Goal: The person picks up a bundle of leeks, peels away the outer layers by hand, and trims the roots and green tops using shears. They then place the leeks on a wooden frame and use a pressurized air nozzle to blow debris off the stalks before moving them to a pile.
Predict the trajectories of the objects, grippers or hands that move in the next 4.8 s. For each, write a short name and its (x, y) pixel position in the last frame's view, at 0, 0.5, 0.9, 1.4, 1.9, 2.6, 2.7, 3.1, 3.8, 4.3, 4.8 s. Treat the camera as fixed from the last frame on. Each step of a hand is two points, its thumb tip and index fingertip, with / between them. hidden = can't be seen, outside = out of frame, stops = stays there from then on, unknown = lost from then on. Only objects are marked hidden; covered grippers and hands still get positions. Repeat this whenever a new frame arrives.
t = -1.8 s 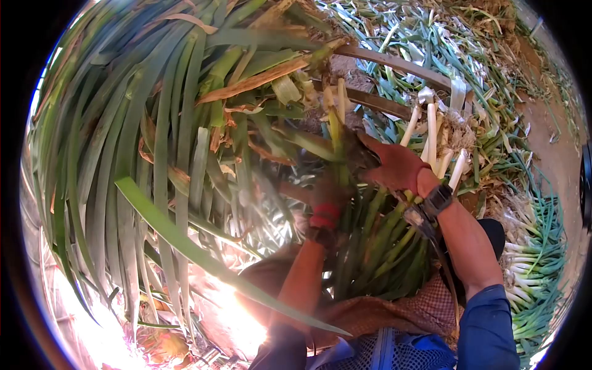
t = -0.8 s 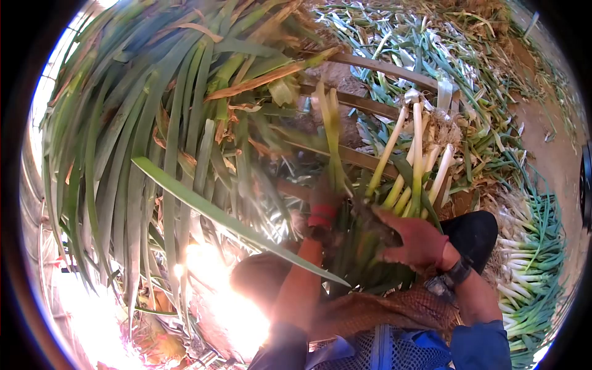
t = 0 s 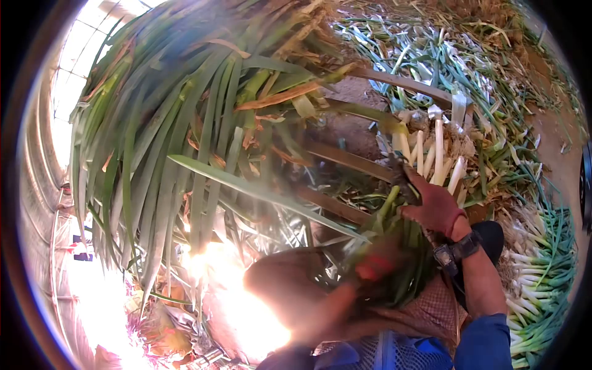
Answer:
air nozzle with hose: (405, 183) (389, 210) (389, 208) (386, 221) (364, 217) (375, 129) (377, 143) (379, 228) (376, 221) (356, 209) (360, 138)
handful of leeks with dry skins: (245, 106) (244, 120) (267, 148) (319, 181) (326, 172) (328, 158) (330, 157) (325, 164) (316, 177) (320, 169) (321, 158)
left hand: (415, 242)/(404, 222) (241, 145)/(238, 127) (298, 195)/(300, 185) (353, 244)/(353, 232) (339, 196)/(337, 188) (343, 179)/(339, 158) (346, 181)/(339, 164) (351, 195)/(337, 188) (370, 226)/(361, 219) (325, 186)/(321, 176) (330, 168)/(322, 166)
right hand: (404, 213)/(409, 169) (391, 234)/(392, 190) (391, 231)/(393, 186) (387, 241)/(391, 198) (366, 233)/(368, 194) (371, 145)/(380, 118) (375, 157)/(382, 131) (381, 249)/(383, 210) (374, 237)/(379, 197) (355, 227)/(360, 189) (358, 156)/(367, 128)

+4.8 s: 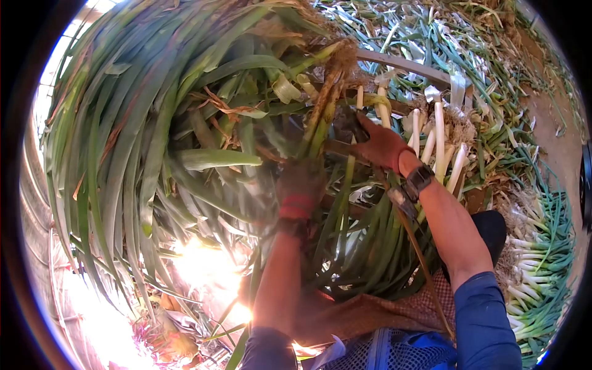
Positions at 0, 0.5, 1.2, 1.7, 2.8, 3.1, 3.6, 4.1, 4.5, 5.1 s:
air nozzle with hose: (353, 127) (362, 186) (376, 212) (372, 219) (344, 139) (348, 161) (355, 152) (358, 203) (358, 156) (377, 220)
handful of leeks with dry skins: (310, 150) (316, 152) (324, 166) (320, 177) (317, 158) (322, 158) (323, 162) (327, 166) (325, 168) (351, 193)
left hand: (321, 162)/(312, 160) (324, 169)/(316, 167) (333, 188)/(322, 181) (361, 223)/(357, 218) (307, 179)/(296, 165) (314, 188)/(308, 183) (320, 187)/(307, 186) (323, 188)/(305, 184) (323, 185)/(307, 179) (374, 238)/(369, 219)
right hand: (353, 147)/(361, 114) (361, 206)/(366, 163) (374, 240)/(382, 190) (373, 245)/(379, 194) (344, 161)/(353, 126) (347, 182)/(352, 142) (357, 175)/(362, 137) (356, 234)/(362, 188) (357, 181)/(360, 141) (371, 256)/(377, 200)

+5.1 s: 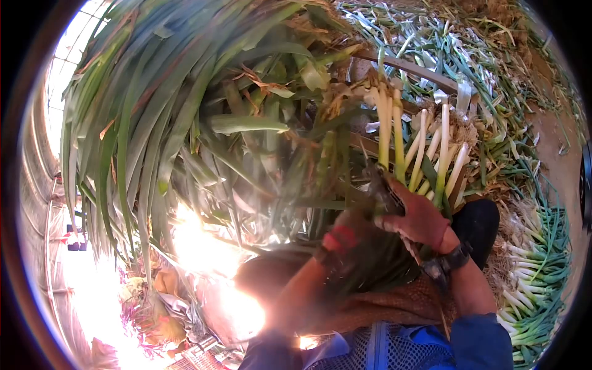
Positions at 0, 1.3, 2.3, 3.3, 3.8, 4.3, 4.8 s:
air nozzle with hose: (386, 194) (348, 145) (351, 180) (367, 185) (359, 206) (361, 130) (361, 154)
handful of leeks with dry skins: (361, 176) (337, 158) (338, 164) (349, 160) stops
left hand: (380, 219)/(376, 203) (335, 166)/(321, 150) (322, 170)/(317, 160) (325, 174)/(325, 172) (327, 174)/(327, 171) (328, 169)/(324, 166) (326, 174)/(328, 166)
right hand: (379, 227)/(387, 178) (348, 162)/(357, 132) (347, 204)/(355, 167) (365, 207)/(371, 170) (360, 222)/(363, 180) (362, 150)/(369, 117) (362, 169)/(367, 133)

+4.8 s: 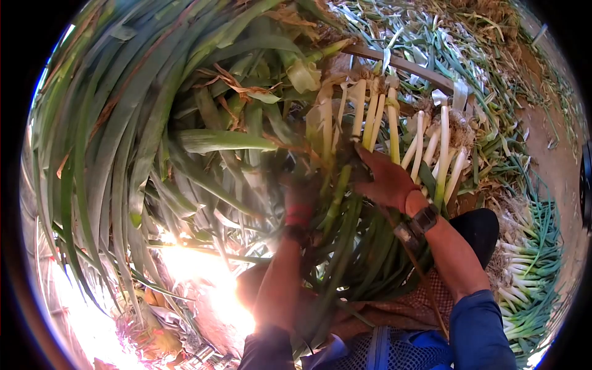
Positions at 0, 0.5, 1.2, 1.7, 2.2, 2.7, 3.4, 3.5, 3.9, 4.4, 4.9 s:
air nozzle with hose: (357, 166) (373, 190) (361, 166) (350, 150) (375, 187) (388, 208) (422, 216) (454, 201) hidden hidden hidden
handful of leeks with dry skins: (339, 166) (343, 175) (338, 165) (340, 170) (347, 178) (372, 196) (369, 191) (369, 193) (381, 190) hidden hidden
bundle of peeled leeks: (432, 178) (432, 178) (432, 178) (432, 178) (432, 178) (432, 178) (432, 178) (432, 178) (432, 178) (413, 202) (418, 203)
long green leek leaf: hidden hidden hidden hidden hidden hidden hidden hidden (453, 223) (506, 164) (541, 127)
left hand: (316, 185)/(318, 175) (334, 204)/(328, 198) (332, 174)/(322, 166) (337, 195)/(327, 185) (345, 206)/(335, 195) (366, 227)/(357, 209) (354, 213)/(348, 202) (356, 212)/(351, 200) (383, 203)/(374, 179) (432, 231)/(428, 200) (434, 227)/(433, 199)
right hand: (359, 182)/(363, 140) (375, 217)/(379, 170) (363, 188)/(365, 143) (358, 172)/(357, 133) (377, 209)/(380, 163) (392, 235)/(395, 185) (415, 243)/(430, 199) (439, 223)/(459, 185) (457, 219)/(463, 210) (544, 165)/(537, 161) unknown

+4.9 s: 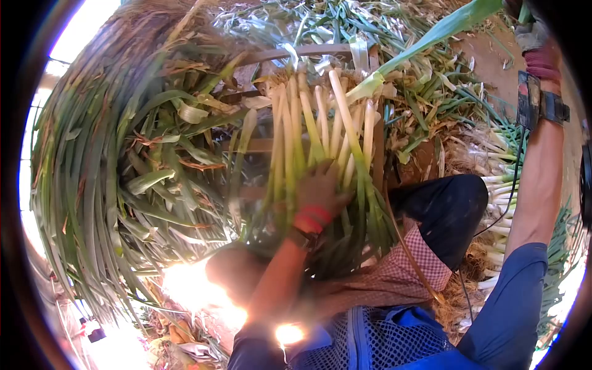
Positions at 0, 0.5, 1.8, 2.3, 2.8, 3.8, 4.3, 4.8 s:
bundle of peeled leeks: (324, 171) (327, 174) (317, 181) (318, 177) (315, 176) (313, 176) (313, 178) (311, 172)
long green leek leaf: (435, 37) (479, 27) hidden hidden hidden hidden hidden hidden
pale green leek leaf: hidden hidden (359, 161) (500, 32) hidden hidden hidden hidden
thin green leek leaf: hidden hidden hidden hidden hidden (350, 148) (486, 30) hidden
left hand: (350, 188)/(340, 162) (367, 194)/(364, 188) (356, 183)/(343, 180) (355, 188)/(342, 183) (356, 187)/(343, 181) (345, 189)/(342, 179) (345, 191)/(343, 179) (287, 157)/(275, 146)

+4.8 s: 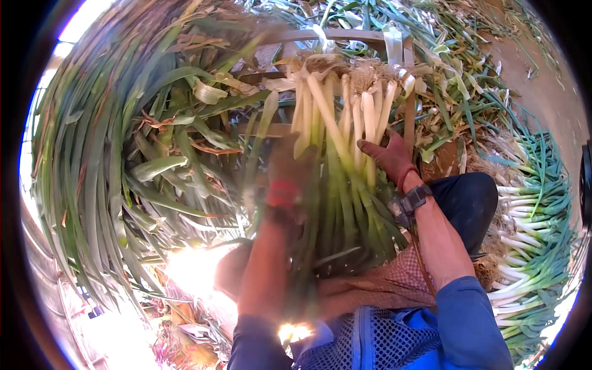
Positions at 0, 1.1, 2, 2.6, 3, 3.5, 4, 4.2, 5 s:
bundle of peeled leeks: (338, 166) (341, 161) hidden (285, 289) (274, 269) (289, 282) (285, 278) (292, 277) (279, 276)
scrap of white leek skin: hidden hidden hidden hidden hidden (377, 173) (382, 69) hidden hidden
clump of white leek skins: hidden hidden hidden hidden hidden (327, 174) (314, 172) (318, 172) (387, 105)
left hand: (313, 148)/(299, 134) (334, 157)/(323, 127) unknown
right hand: (361, 141)/(378, 132) (354, 165)/(346, 145) unknown

